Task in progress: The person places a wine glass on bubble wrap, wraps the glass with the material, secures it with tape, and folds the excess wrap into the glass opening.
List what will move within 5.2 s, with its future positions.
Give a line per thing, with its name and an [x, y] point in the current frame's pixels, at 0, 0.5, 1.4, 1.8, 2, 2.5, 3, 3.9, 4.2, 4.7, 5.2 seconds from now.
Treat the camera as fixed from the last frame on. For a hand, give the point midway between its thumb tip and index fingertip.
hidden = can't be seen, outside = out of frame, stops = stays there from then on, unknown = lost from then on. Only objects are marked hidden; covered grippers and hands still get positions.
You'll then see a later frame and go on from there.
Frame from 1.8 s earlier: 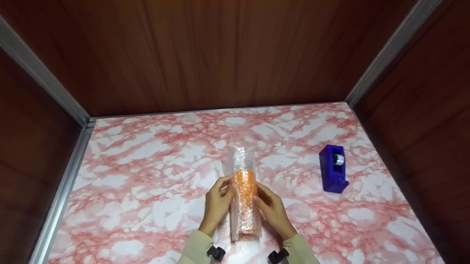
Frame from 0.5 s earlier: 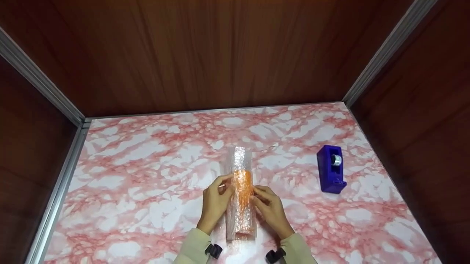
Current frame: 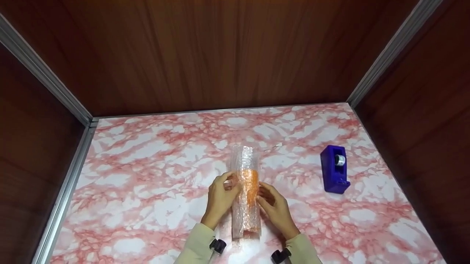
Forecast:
left hand: [242, 175] [244, 175] [244, 175] [243, 175] [243, 175] [246, 175] [245, 176] [248, 176] [249, 177] [252, 176] [255, 178]

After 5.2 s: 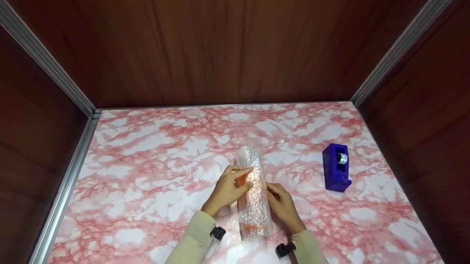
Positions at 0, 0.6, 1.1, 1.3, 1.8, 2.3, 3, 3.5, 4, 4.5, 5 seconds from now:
piece of clear tape: hidden hidden hidden hidden hidden hidden hidden [349, 177] [347, 181] [346, 184] [342, 187]
right hand: [267, 184] [269, 184] [281, 185] [289, 182] [321, 171] [348, 170] [349, 171] [353, 170] [353, 176] [352, 184] [345, 187]

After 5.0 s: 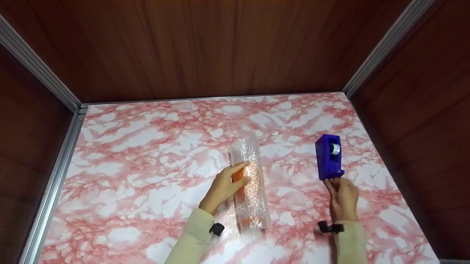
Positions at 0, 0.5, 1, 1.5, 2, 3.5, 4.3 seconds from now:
piece of clear tape: [335, 178] [331, 181] [302, 175] [257, 165] hidden hidden hidden
left hand: [253, 168] [254, 167] [255, 167] [255, 167] [255, 167] [243, 168] [242, 166]
right hand: [338, 177] [332, 179] [307, 170] [264, 165] [248, 170] [255, 163] [254, 170]

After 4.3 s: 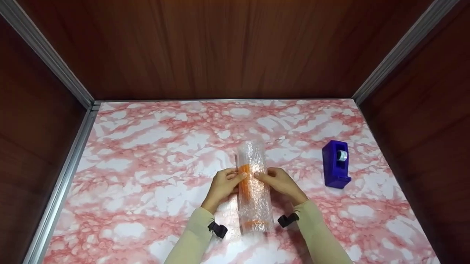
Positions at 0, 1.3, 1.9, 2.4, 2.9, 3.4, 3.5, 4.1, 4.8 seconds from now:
orange wine glass in bubble wrap: [254, 188] [259, 176] stops
left hand: [248, 168] [251, 171] [252, 172] [251, 172] [254, 173] [255, 174] [254, 172] [261, 174] [260, 182]
right hand: [260, 173] [271, 177] [272, 178] [277, 173] [271, 176] [268, 174] [268, 174] [269, 176] [269, 179]

